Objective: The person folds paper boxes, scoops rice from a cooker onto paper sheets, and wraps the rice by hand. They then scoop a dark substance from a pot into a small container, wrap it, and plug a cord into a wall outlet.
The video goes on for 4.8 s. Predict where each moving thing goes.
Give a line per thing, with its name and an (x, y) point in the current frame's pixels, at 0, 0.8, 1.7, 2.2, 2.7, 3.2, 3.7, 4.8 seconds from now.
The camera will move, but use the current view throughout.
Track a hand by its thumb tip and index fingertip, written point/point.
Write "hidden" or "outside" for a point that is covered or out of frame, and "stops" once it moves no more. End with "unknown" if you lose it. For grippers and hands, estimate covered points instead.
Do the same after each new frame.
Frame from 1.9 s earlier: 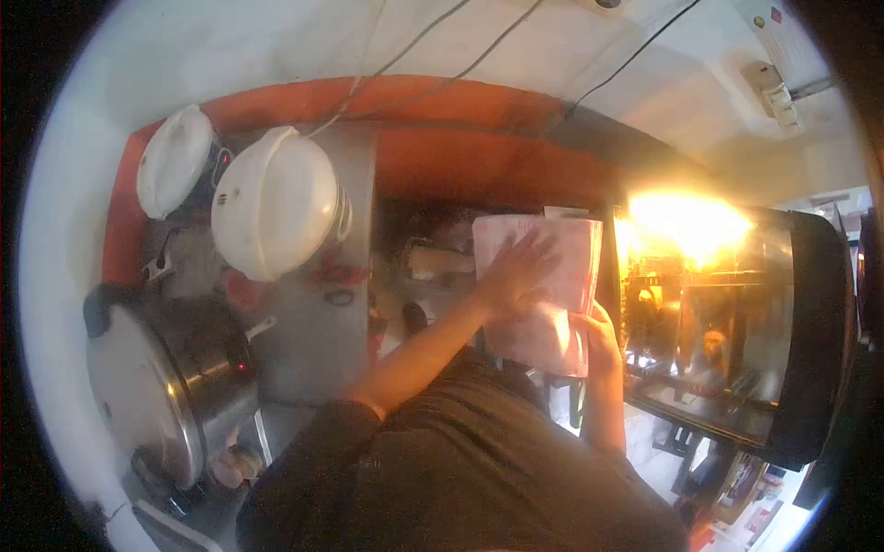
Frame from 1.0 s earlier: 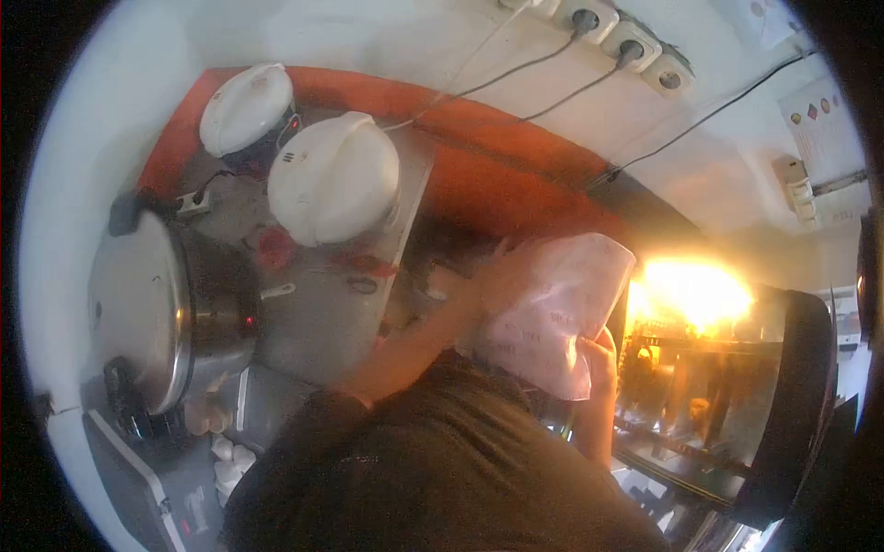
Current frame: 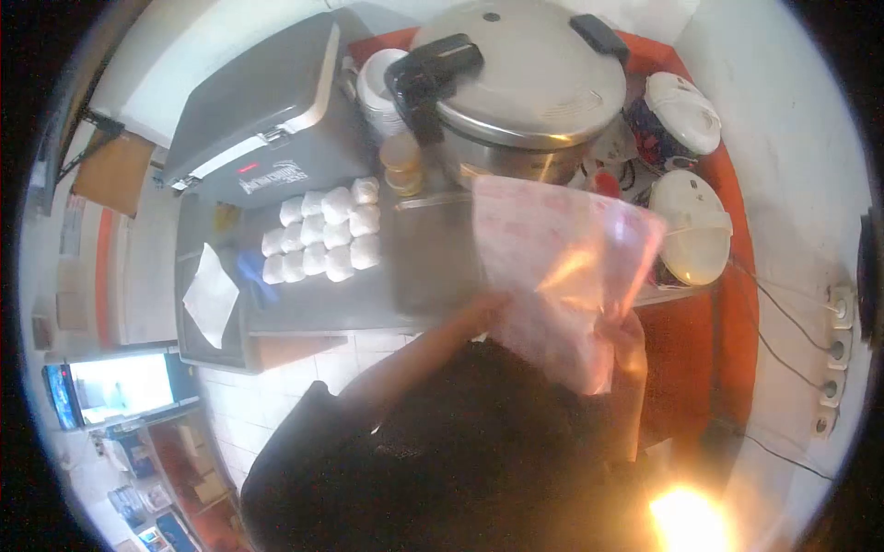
stack of pink wrapping papers: (559, 276) (442, 260) (440, 249) stops
small red plastic cup: (604, 185) (604, 185) (547, 270) (538, 264) (542, 262) (512, 266) (528, 268) (615, 262)
white rice cooker lid: (692, 226) (692, 226) (691, 226) (725, 217) (763, 213) (761, 194) stops
white rice paddle: (567, 205) (567, 205) (567, 205) (567, 205) (567, 205) (577, 217) (588, 232) (687, 212)
left hand: (506, 293)/(513, 293) (427, 272)/(397, 245) (555, 239)/(575, 245) (539, 238)/(557, 240) (555, 239)/(564, 240) (541, 270)/(537, 268) (563, 272)/(561, 271) (635, 229)/(641, 226)
right hand: (603, 328)/(601, 307) (589, 271)/(595, 261) (678, 229)/(677, 217) (770, 185)/(757, 190) (808, 212)/(814, 202) (576, 213)/(575, 208) (593, 263)/(587, 258) (701, 230)/(703, 232)

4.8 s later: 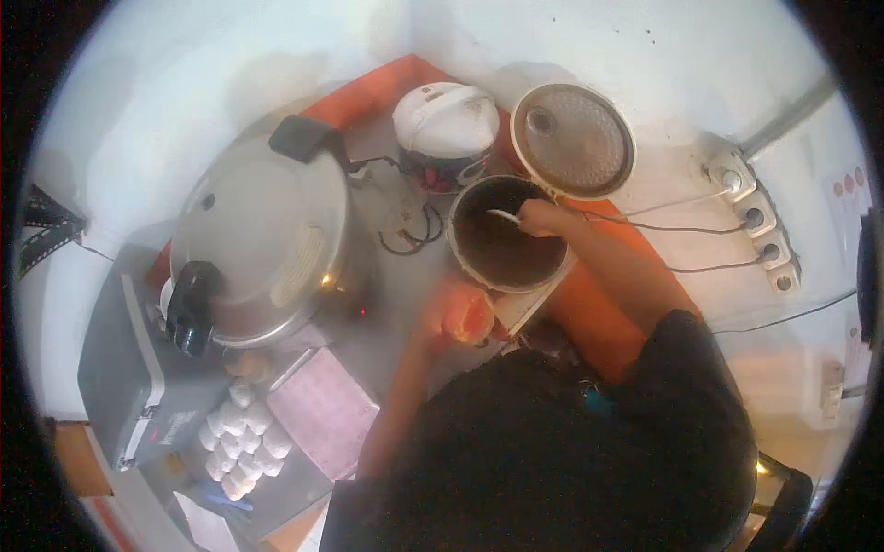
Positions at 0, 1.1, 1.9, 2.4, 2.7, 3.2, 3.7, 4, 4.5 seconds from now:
white rice paddle: (506, 217) (518, 208) (533, 217) (540, 241) (518, 223) (510, 255) (492, 230) (485, 219) (479, 215)
left hand: (452, 298)/(461, 282) (459, 283)/(465, 267) (456, 288)/(460, 273) (464, 293)/(468, 272) (454, 283)/(471, 279) (457, 280)/(476, 281) (456, 283)/(472, 282) (453, 277)/(471, 281) (458, 270)/(474, 274)
right hand: (529, 224)/(533, 223) (532, 216)/(538, 220) (543, 211)/(550, 213) (543, 227)/(547, 230) (536, 223)/(549, 220) (532, 250)/(538, 241) (514, 233)/(521, 236) (505, 221)/(515, 229) (495, 215)/(505, 227)

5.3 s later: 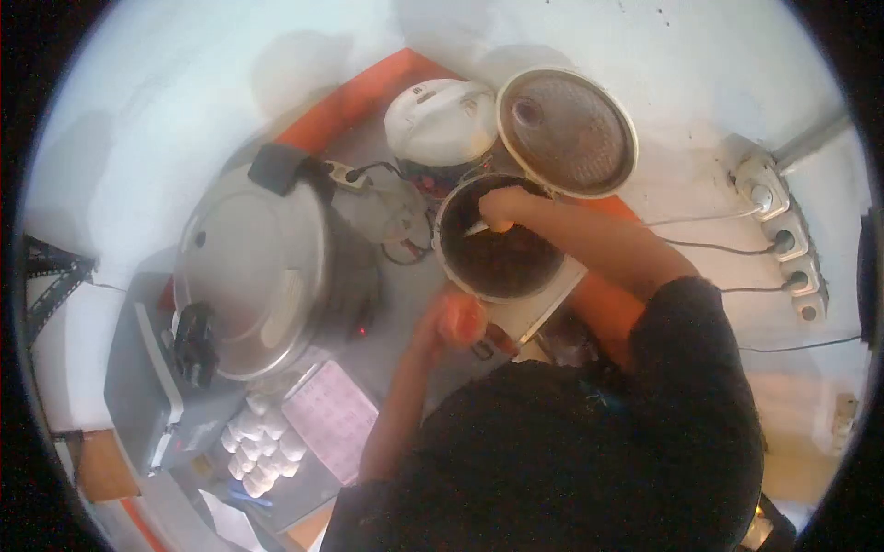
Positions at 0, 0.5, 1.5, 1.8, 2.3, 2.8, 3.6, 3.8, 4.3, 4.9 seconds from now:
small red plastic cup: (461, 320) (456, 321) (460, 327) (459, 325) (461, 325) (449, 320) (449, 320) (442, 316) (466, 238) (506, 232)
white rice paddle: (478, 228) (483, 211) (500, 243) (505, 247) (512, 264) (507, 213) (485, 250) (491, 245) (531, 234) (520, 259)
portion of brown rice: hidden hidden hidden hidden hidden hidden (469, 244) (470, 243) (508, 221) (483, 215)
left hand: (448, 300)/(463, 289) (440, 298)/(466, 296) (446, 303)/(469, 303) (449, 304)/(472, 305) (449, 304)/(460, 290) (435, 300)/(454, 296) (436, 294)/(456, 292) (430, 301)/(448, 295) (460, 230)/(442, 220) (485, 211)/(508, 216)
right hand: (498, 222)/(494, 218) (506, 217)/(512, 214) (525, 250)/(529, 252) (525, 255)/(533, 259) (533, 265)/(541, 260) (532, 225)/(539, 222) (502, 255)/(510, 257) (504, 247)/(511, 250) (543, 247)/(550, 258) (525, 301)/(522, 274)

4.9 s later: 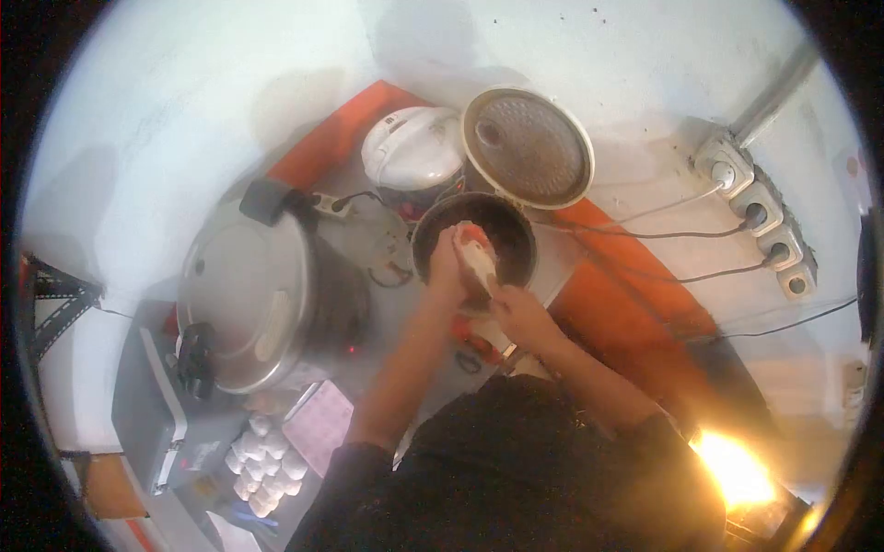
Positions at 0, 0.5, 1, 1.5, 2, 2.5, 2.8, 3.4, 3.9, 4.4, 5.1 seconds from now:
small red plastic cup: (472, 244) (420, 227) (393, 244) (418, 235) (462, 243) (446, 239) (426, 272) (322, 456) (338, 448) (344, 421) (395, 394)
white rice paddle: (481, 266) (499, 239) (459, 241) (476, 235) (468, 262) (498, 252) (465, 264) (411, 353) stops
portion of brown rice: (450, 229) (422, 225) (394, 244) (414, 242) (434, 241) (452, 239) (426, 271) hidden hidden (334, 444) (334, 444)
left hand: (452, 227)/(473, 229) (388, 207)/(415, 201) (354, 232)/(380, 218) (406, 223)/(409, 220) (442, 229)/(461, 231) (417, 230)/(434, 219) (391, 276)/(411, 253) (325, 455)/(314, 447) (354, 468)/(312, 458) (298, 446)/(286, 433) (305, 432)/(300, 422)
right hand: (494, 307)/(491, 282) (514, 257)/(517, 253) (471, 241)/(477, 252) (490, 249)/(490, 257) (480, 309)/(476, 296) (507, 299)/(509, 274) (479, 316)/(475, 298) (430, 361)/(428, 347) (328, 461)/(316, 447) (336, 451)/(323, 424) (341, 411)/(336, 397)

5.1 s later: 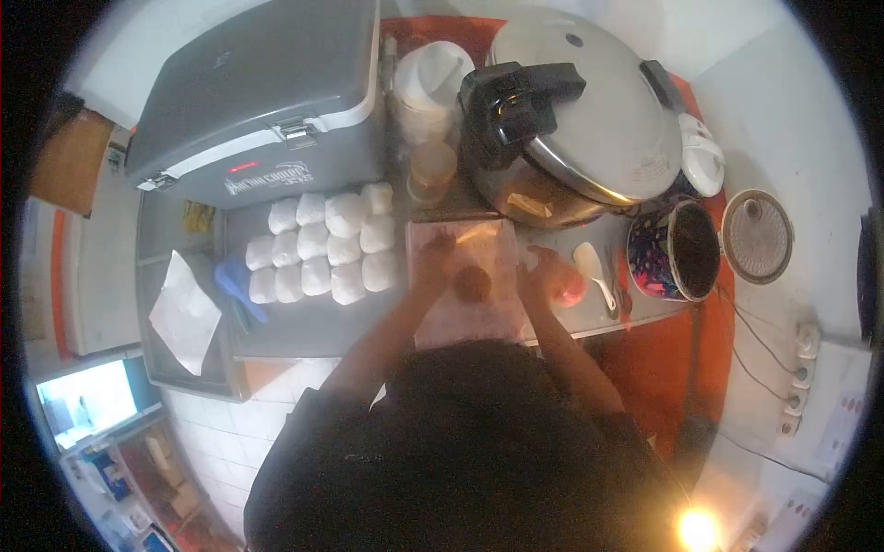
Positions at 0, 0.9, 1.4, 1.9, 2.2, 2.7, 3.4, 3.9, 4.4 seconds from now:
pink paper rice wrapper: (464, 283) (467, 296) (462, 309) (465, 309) (463, 313) (477, 303) (474, 286) (472, 291) (472, 279)
left hand: (450, 250)/(451, 236) (449, 294)/(452, 286) (423, 299)/(426, 291) (457, 327)/(438, 318) (447, 322)/(443, 324) (477, 300)/(474, 288) (452, 285)/(447, 276) (447, 302)/(450, 286) (451, 283)/(450, 276)
right hand: (522, 262)/(532, 248) (485, 311)/(475, 279) (490, 318)/(485, 290) (484, 321)/(482, 297) (485, 320)/(483, 297) (490, 302)/(487, 286) (497, 278)/(497, 273) (495, 298)/(495, 282) (489, 270)/(494, 261)

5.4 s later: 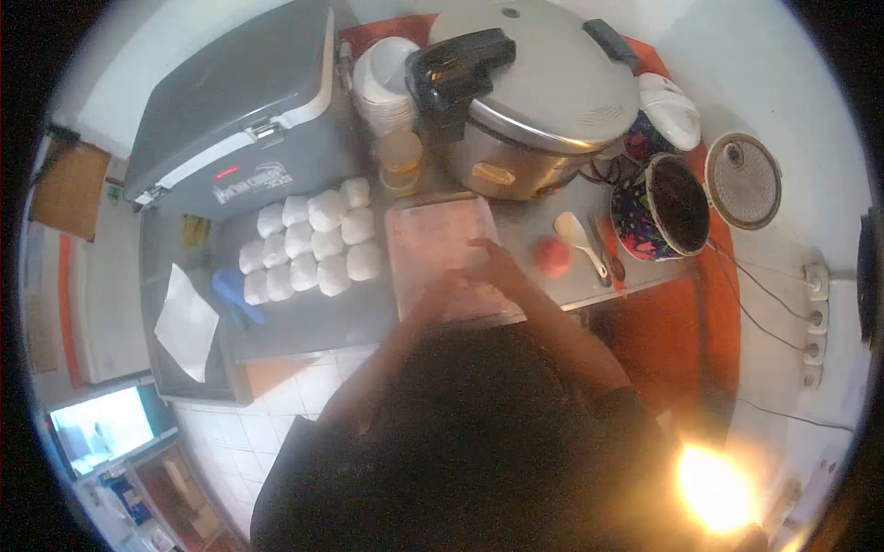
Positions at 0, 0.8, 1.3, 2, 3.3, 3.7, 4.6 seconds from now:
small red plastic cup: (551, 255) (558, 257) (562, 257) (615, 232) (615, 226) stops
white rice paddle: (577, 237) (575, 233) (636, 230) (673, 176) (672, 170) (677, 189) (676, 209)
pink paper rice wrapper: (472, 264) (512, 238) stops
left hand: (464, 291)/(467, 271) (571, 269)/(575, 239) (602, 270)/(590, 240) (648, 248)/(638, 211) (648, 236)/(632, 203) (650, 237)/(635, 204) (656, 235)/(639, 202)
right hand: (465, 275)/(473, 242) (570, 241)/(585, 231) (662, 255)/(657, 253) (690, 189)/(689, 190) (689, 191)/(686, 190) (690, 207)/(688, 207) (699, 219)/(699, 221)

